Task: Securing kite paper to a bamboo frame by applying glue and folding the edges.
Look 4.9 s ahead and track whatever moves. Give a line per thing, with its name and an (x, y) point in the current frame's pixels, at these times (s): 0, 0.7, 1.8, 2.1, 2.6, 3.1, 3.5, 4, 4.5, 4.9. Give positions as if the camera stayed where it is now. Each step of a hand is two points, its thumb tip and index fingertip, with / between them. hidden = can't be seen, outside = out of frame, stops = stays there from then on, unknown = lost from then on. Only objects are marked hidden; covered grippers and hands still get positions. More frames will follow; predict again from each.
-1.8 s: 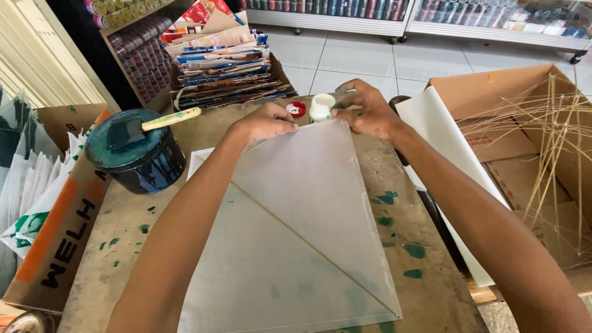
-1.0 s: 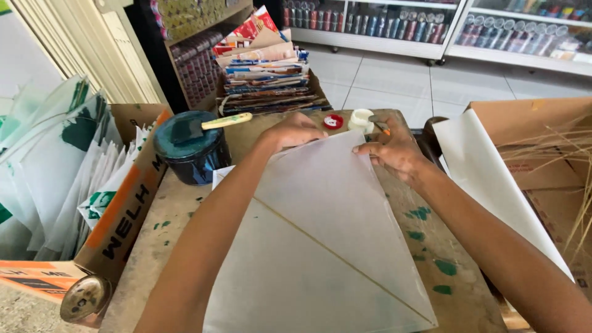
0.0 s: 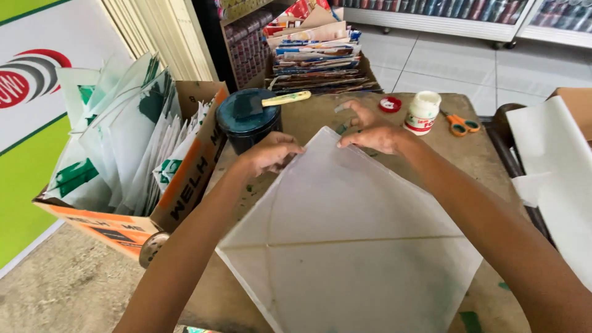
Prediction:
white paper kite with bamboo frame: (347, 245) (335, 251) (342, 242) (345, 244) (343, 247) (345, 243) (345, 241) (345, 242) (342, 240) (338, 243)
left hand: (304, 150)/(300, 152) (270, 171)/(272, 174) (310, 163)/(309, 147) (323, 166)/(322, 147) (354, 164)/(349, 165) (364, 170)/(358, 161) (384, 175)/(378, 167) (373, 175)/(374, 170) (363, 173)/(366, 169) (364, 173)/(366, 170)
right hand: (332, 150)/(338, 109) (319, 166)/(319, 126) (325, 169)/(321, 123) (340, 159)/(336, 118) (422, 173)/(414, 136) (425, 181)/(417, 143) (427, 185)/(419, 143) (424, 187)/(419, 146) (427, 182)/(420, 139) (432, 183)/(418, 145)

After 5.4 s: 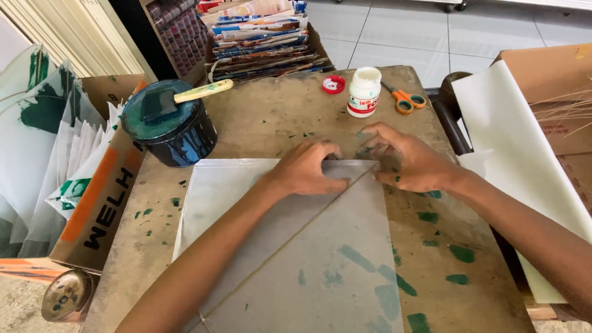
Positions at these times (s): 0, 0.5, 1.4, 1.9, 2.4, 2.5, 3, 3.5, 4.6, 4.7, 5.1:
left hand: (350, 182)/(337, 161) (354, 192)/(344, 166) (351, 195)/(339, 168) (351, 192)/(338, 171) (348, 189)/(339, 168) (349, 188)/(339, 168) (346, 187)/(342, 170) (338, 179)/(339, 169) (332, 178)/(332, 181) stops
right hand: (374, 176)/(360, 133) (373, 181)/(364, 134) (359, 184)/(354, 142) (362, 184)/(352, 145) (356, 175)/(349, 144) (356, 173)/(347, 143) (362, 171)/(346, 143) (362, 172)/(348, 145) (367, 173)/(350, 149) (370, 173)/(353, 148) (376, 172)/(354, 146)

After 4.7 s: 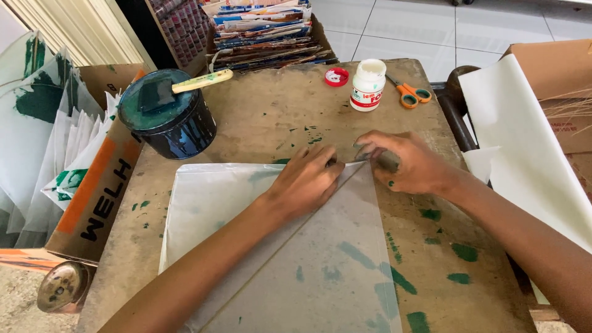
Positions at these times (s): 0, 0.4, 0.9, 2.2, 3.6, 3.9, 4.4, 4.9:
left hand: (334, 174)/(333, 175) (333, 175)/(334, 175) (334, 176)/(334, 175) (334, 178)/(334, 177) (300, 183)/(305, 175) (258, 189)/(266, 166) (214, 192)/(217, 175) (210, 193)/(217, 170)
right hand: (372, 170)/(355, 143) (379, 168)/(357, 142) (376, 169)/(351, 151) (380, 165)/(344, 152) (357, 174)/(336, 145) (321, 181)/(308, 141) (250, 181)/(233, 135) (239, 184)/(224, 139)

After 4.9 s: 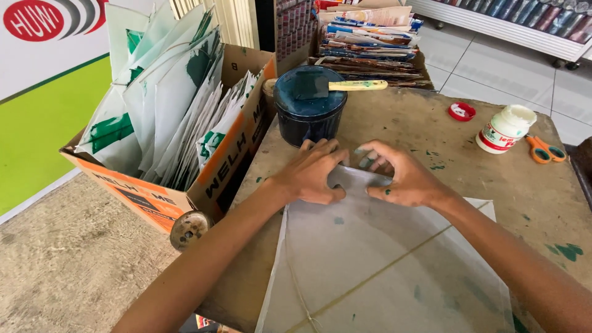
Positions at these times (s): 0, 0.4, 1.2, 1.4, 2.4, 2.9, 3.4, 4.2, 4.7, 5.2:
left hand: (336, 189)/(344, 170) (333, 189)/(344, 159) (313, 184)/(311, 164) (316, 182)/(316, 164) (318, 168)/(319, 162) (345, 179)/(347, 172) (392, 196)/(398, 186) (458, 212)/(468, 200) (467, 214)/(479, 203) (487, 210)/(489, 201)
right hand: (365, 189)/(357, 143) (360, 190)/(353, 144) (346, 178)/(338, 141) (347, 178)/(340, 144) (360, 177)/(351, 146) (405, 193)/(401, 160) (454, 212)/(446, 172) (482, 220)/(475, 177) (502, 222)/(498, 167) (541, 228)/(517, 166)

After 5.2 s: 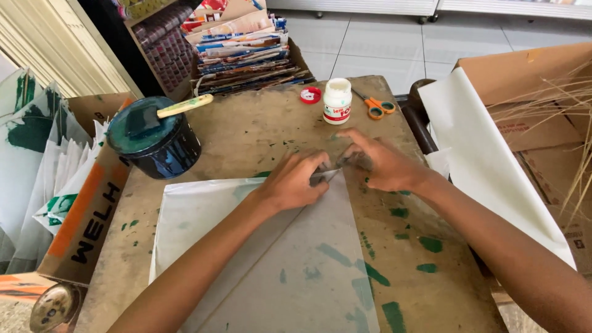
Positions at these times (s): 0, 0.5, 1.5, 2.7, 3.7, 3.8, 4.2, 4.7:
white paper kite with bamboo frame: (261, 259) (262, 259) (261, 258) (270, 273) (268, 290) (267, 296) outside (168, 307)
left hand: (324, 179)/(326, 170) (336, 178)/(332, 174) (339, 179)/(331, 180) (338, 169)/(341, 164) (339, 250)/(366, 261) (340, 252)/(370, 258) (348, 265)/(346, 286) (280, 306)/(302, 278)
right hand: (369, 177)/(334, 132) (351, 171)/(335, 138) (360, 169)/(336, 133) (347, 168)/(343, 127) (349, 168)/(343, 122) (350, 166)/(348, 121) (351, 169)/(349, 105) (349, 163)/(363, 89)

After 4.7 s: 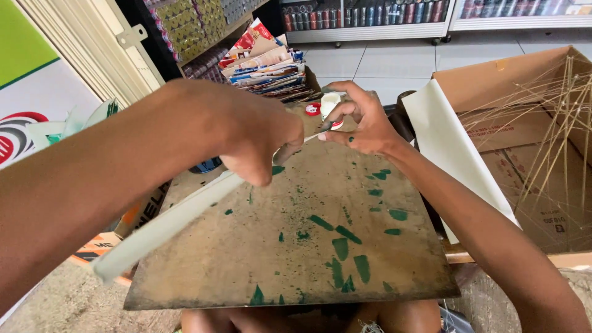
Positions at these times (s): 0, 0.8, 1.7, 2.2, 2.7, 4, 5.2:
white paper kite with bamboo frame: (204, 199) (207, 154) (233, 93) (236, 103) (255, 103) (266, 111) (290, 116)
left hand: (250, 171)/(265, 170) (256, 82)/(276, 92) (309, 116)/(312, 117) (269, 148)/(276, 144) (263, 172)/(260, 155) (261, 160)/(265, 160) (267, 136)/(264, 130)
right hand: (320, 139)/(325, 90) (324, 138)/(326, 97) (330, 151)/(325, 131) (321, 165)/(314, 140) (320, 176)/(335, 163) (319, 169)/(329, 128) (342, 183)/(345, 136)

